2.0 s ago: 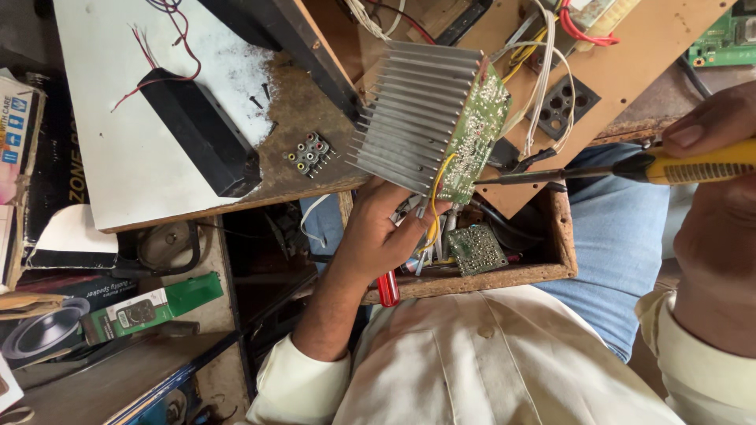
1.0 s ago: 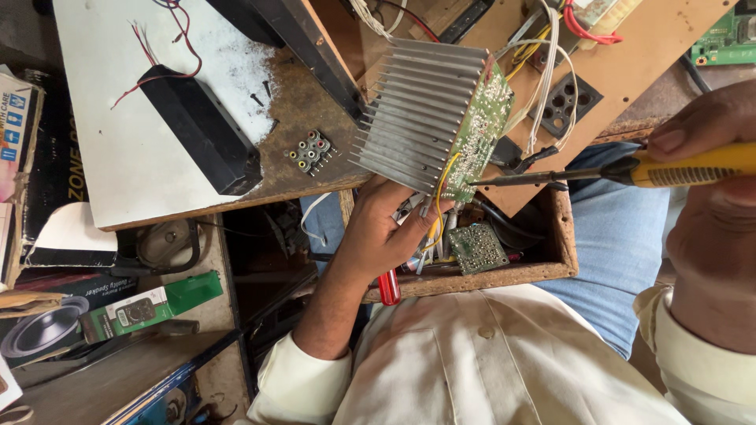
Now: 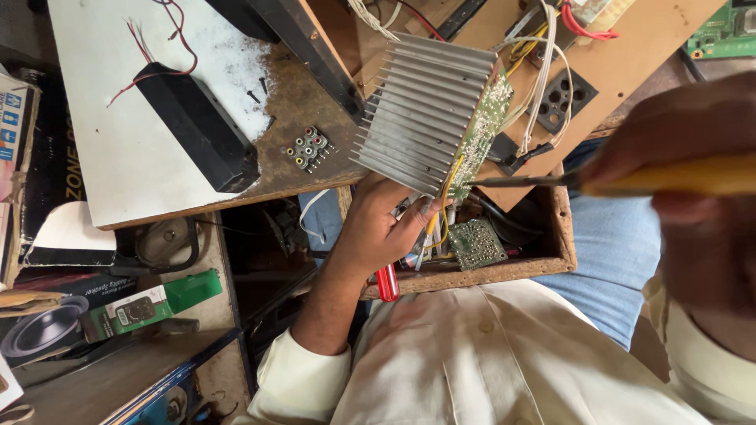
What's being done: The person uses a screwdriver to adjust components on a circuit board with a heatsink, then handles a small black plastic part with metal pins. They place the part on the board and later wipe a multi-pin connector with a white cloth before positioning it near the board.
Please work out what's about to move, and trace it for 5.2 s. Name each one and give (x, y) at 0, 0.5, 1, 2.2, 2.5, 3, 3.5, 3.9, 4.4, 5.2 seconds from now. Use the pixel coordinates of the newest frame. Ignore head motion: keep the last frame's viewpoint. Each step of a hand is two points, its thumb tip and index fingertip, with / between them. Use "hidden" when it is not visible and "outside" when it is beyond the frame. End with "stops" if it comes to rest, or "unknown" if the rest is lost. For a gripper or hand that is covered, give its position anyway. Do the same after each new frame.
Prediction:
yellow-handled soldering iron: (585, 181) (574, 190) (665, 245) (582, 238) (575, 234) (570, 224) (571, 222) (573, 223) (570, 229) (588, 236)
left hand: (440, 203)/(445, 182) (440, 197)/(441, 175) (434, 196)/(434, 168) (420, 193)/(419, 179) (419, 195)/(419, 180) (426, 192)/(425, 164) (426, 185)/(424, 153) (429, 190)/(420, 142) (411, 179)/(406, 140) (432, 193)/(420, 150)
right hand: (644, 189)/(612, 180) (657, 201)/(612, 186) (691, 297)/(701, 282) (642, 272)/(621, 257) (636, 263)/(614, 250) (635, 236)/(608, 229) (639, 239)/(610, 229) (641, 240)/(610, 229) (638, 248)/(607, 234) (653, 258)/(631, 248)

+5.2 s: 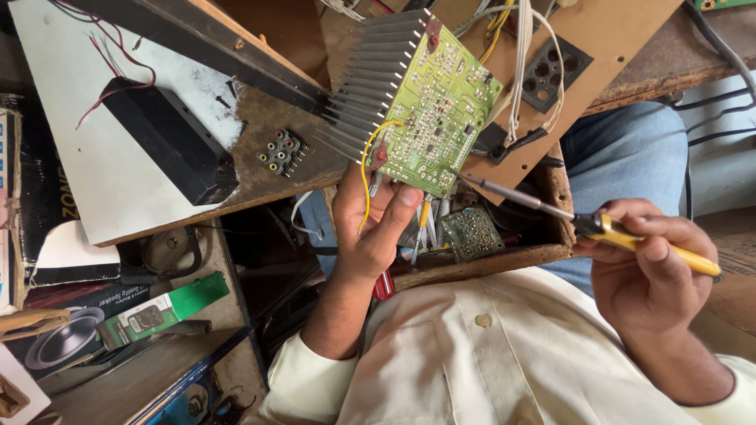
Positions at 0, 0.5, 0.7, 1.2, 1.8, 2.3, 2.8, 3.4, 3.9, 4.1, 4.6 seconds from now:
yellow-handled soldering iron: (588, 224) (585, 234) (584, 229) (581, 220) (576, 227) (592, 221) (577, 222) (580, 243) (548, 269) (544, 269) outside
green circuit board with heatsink: (423, 103) (424, 97) (425, 97) (424, 93) (423, 91) (419, 89) (418, 88) (423, 87) (423, 87) (420, 87) (406, 98)
grey-black connector block with metal pins: hidden hidden hidden hidden hidden (405, 179) (406, 178) (404, 181) (404, 181) (402, 180) (419, 214)
left hand: (411, 192)/(396, 148) (410, 188)/(393, 138) (413, 188)/(395, 139) (428, 196)/(391, 135) (425, 186)/(392, 134) (419, 191)/(383, 133) (417, 190)/(385, 131) (414, 192)/(392, 133) (412, 192)/(390, 133) (411, 191)/(389, 132) (420, 232)/(412, 155)
right hand: (660, 246)/(636, 236) (656, 256)/(631, 242) (656, 245)/(626, 235) (652, 232)/(616, 227) (648, 245)/(612, 235) (665, 248)/(636, 232) (646, 246)/(621, 236) (619, 280)/(613, 262) (544, 308)/(557, 310) (540, 307)/(547, 309) (672, 260)/(683, 271)

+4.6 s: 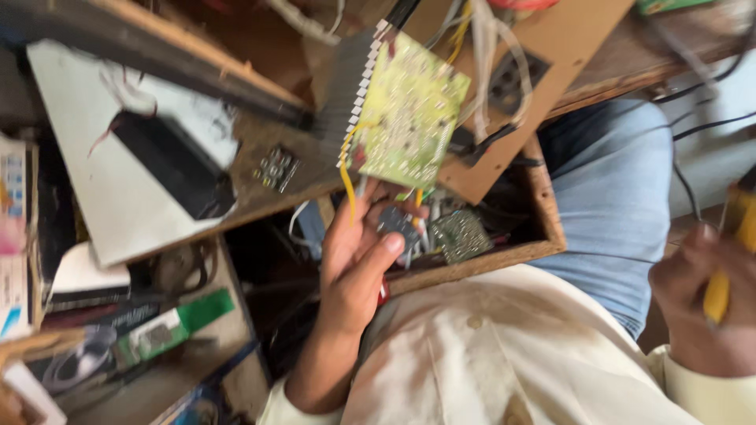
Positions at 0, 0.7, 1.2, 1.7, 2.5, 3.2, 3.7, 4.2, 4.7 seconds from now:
yellow-handled soldering iron: (744, 207) outside hidden hidden hidden hidden hidden hidden hidden
black RCA socket block with coloured jacks: (275, 168) (275, 168) (275, 168) (249, 184) (446, 315) (473, 273) (476, 264) (476, 267) (478, 274)
grey-black connector block with metal pins: (397, 227) (400, 266) (249, 256) (236, 204) (370, 336) (412, 320) (412, 298) (397, 285) (415, 296)
left hand: (398, 244)/(387, 171) (409, 281)/(410, 231) (277, 261)/(247, 235) (275, 200)/(209, 167) (431, 365)/(368, 273) (448, 344)/(405, 297) (444, 336)/(413, 277) (406, 320)/(387, 224) (391, 324)/(415, 263)
right hand: (649, 253)/(658, 263) (736, 135)/outside unknown

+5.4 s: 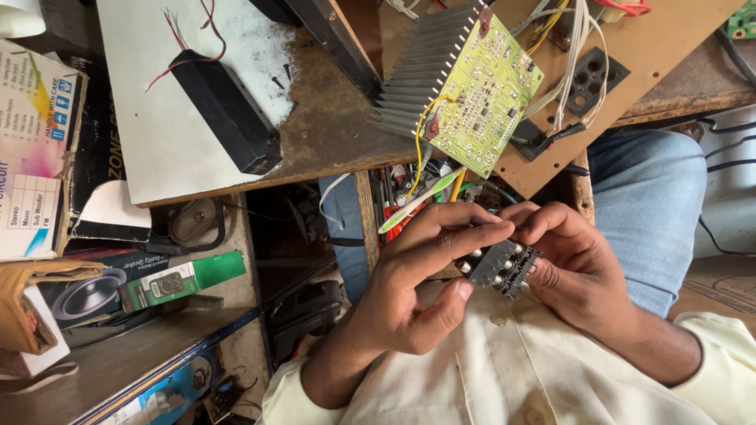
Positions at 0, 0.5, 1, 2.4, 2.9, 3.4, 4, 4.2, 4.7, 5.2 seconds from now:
black RCA socket block with coloured jacks: (516, 269) (515, 269) (522, 260) (527, 243) (523, 248) stops
grey-black connector block with metal pins: (487, 263) (488, 262) (475, 259) (473, 255) stops
left hand: (458, 287)/(492, 234) (460, 285)/(493, 235) (473, 291)/(464, 233) (509, 281)/(488, 235) (509, 281)/(490, 234) (511, 284)/(493, 233) (508, 282)/(491, 234) stops
right hand: (530, 266)/(529, 239) (529, 265)/(527, 241) (539, 263)/(534, 232) (525, 266)/(548, 224) (523, 271)/(546, 227) (520, 270)/(547, 233) (519, 268)/(544, 232) stops

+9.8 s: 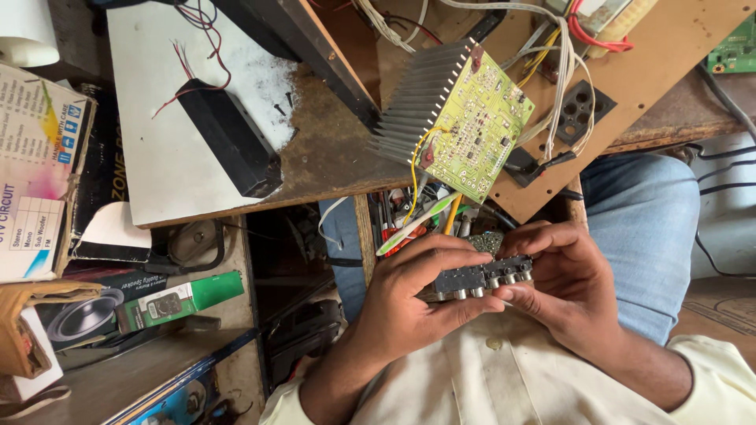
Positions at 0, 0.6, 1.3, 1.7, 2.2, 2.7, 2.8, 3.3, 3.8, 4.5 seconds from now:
right hand: (509, 291)/(529, 248) (508, 292)/(527, 247) (506, 295)/(521, 254) (504, 298)/(536, 265) (503, 299)/(528, 267) (506, 299)/(533, 264) (505, 300)/(531, 266) (505, 297)/(531, 264) (500, 294)/(517, 267) (500, 295)/(514, 265)

